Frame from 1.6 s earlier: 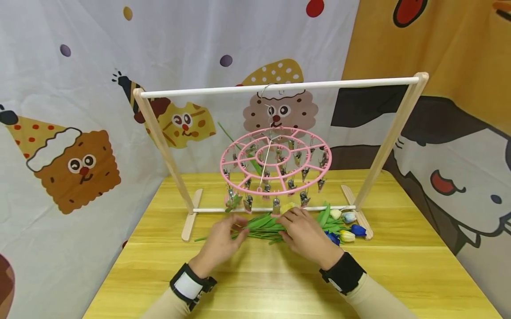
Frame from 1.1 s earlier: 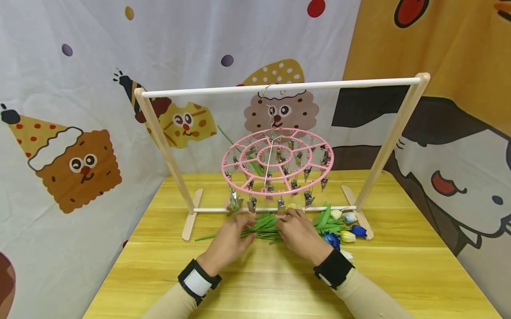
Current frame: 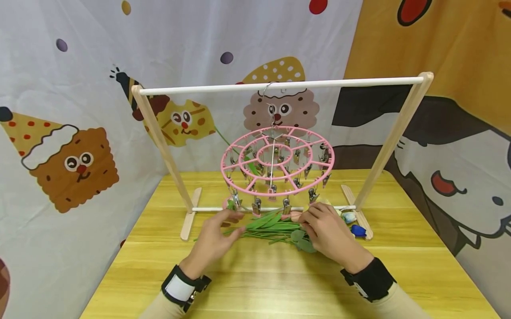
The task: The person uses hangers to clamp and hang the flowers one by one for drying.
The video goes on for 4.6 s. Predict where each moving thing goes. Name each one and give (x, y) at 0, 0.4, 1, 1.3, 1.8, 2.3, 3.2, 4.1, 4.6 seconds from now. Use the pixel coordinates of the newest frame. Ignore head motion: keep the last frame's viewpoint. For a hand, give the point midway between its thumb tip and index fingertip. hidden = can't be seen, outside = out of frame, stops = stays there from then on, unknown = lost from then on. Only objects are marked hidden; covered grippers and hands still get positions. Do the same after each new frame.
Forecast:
yellow lily flower: (305, 230) (314, 223) (316, 229) (315, 228) (309, 233) (299, 235) (281, 232) (274, 223) (266, 222)
left hand: (246, 224) (246, 219) (259, 215) (262, 210) (265, 209) (267, 206) (270, 203) (271, 210) (264, 209)
right hand: (304, 226) (312, 231) (313, 238) (312, 234) (310, 232) (300, 234) (288, 232) (280, 228) (275, 226)

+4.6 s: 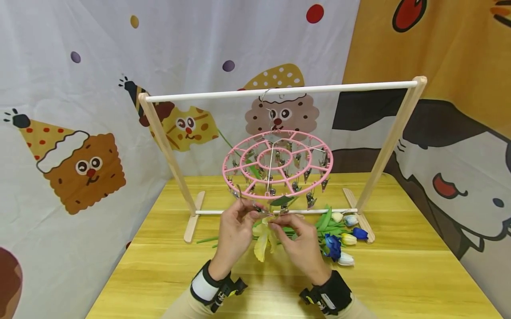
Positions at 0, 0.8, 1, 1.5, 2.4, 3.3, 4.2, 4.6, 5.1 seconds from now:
yellow lily flower: (266, 223) (261, 226) (261, 226) (261, 227) (258, 223) (252, 212) (249, 209) (240, 206) (236, 204)
left hand: (264, 210) (264, 211) (265, 211) (267, 209) (262, 204) (254, 199) (243, 188) (237, 184) (231, 184)
right hand: (274, 227) (269, 226) (269, 226) (270, 225) (273, 227) (283, 231) (287, 232) (291, 232) (296, 231)

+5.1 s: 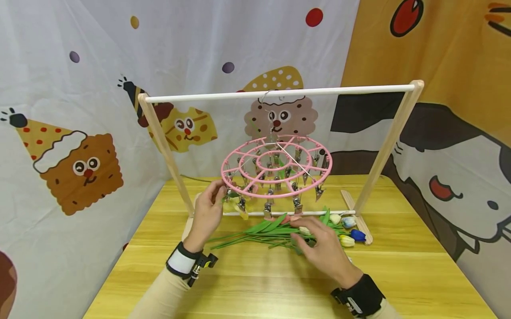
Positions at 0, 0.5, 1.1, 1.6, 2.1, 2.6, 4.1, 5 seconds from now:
yellow lily flower: (236, 205) (222, 203) stops
blue rose: (332, 245) (332, 245) (332, 245) (332, 245) (332, 245) (332, 245) (351, 236) (353, 229)
left hand: (230, 185) (224, 186) (226, 207) (238, 226) (253, 239) (261, 243) (261, 218) (260, 207)
right hand: (294, 232) (299, 233) (300, 234) (292, 239) (283, 242) (283, 242) (296, 229) (299, 223)

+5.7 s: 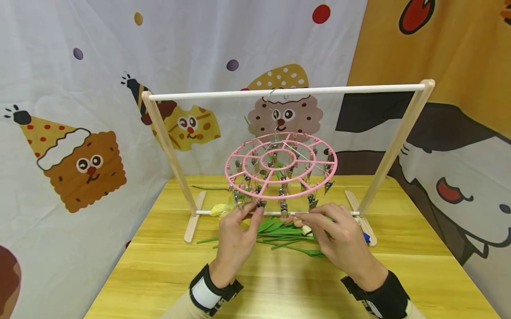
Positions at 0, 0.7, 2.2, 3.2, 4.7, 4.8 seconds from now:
blue rose: (365, 237) (297, 247) (263, 231) (260, 232) (249, 227) (248, 226)
left hand: (266, 205) (267, 207) (264, 214) (268, 212) (254, 202) (252, 201)
right hand: (305, 220) (300, 222) (286, 227) (282, 226) (290, 236) (292, 236)

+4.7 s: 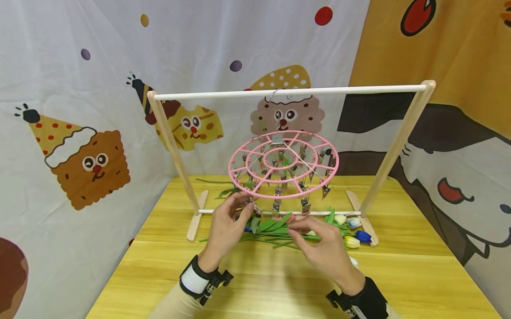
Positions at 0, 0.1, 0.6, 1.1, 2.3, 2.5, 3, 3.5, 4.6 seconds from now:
blue rose: (252, 225) (250, 225) (247, 218) (243, 214) (233, 208) stops
left hand: (256, 200) (255, 200) (248, 195) (241, 189) (222, 205) (224, 213) (250, 234) (257, 232) (273, 220)
right hand: (292, 234) (294, 234) (303, 237) (310, 238) (304, 253) (304, 253) (307, 251) (303, 245) (281, 229)

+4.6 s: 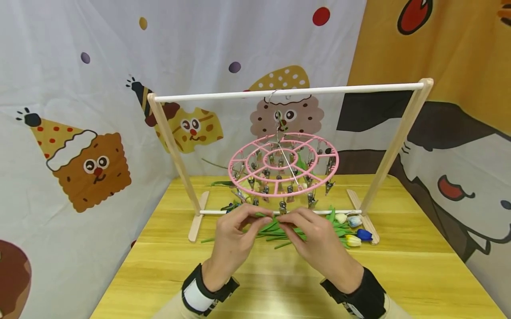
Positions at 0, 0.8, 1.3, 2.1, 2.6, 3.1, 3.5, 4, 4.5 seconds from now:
white and pale blue tulip: hidden (289, 246) (268, 238) (272, 217) stops
left hand: (274, 219) (258, 210) (266, 205) (261, 206) (260, 206) (261, 207) (263, 208) (267, 208) (269, 208)
right hand: (282, 228) (292, 217) (296, 216) (297, 217) (299, 217) (300, 218) (297, 218) (294, 217) (292, 217)

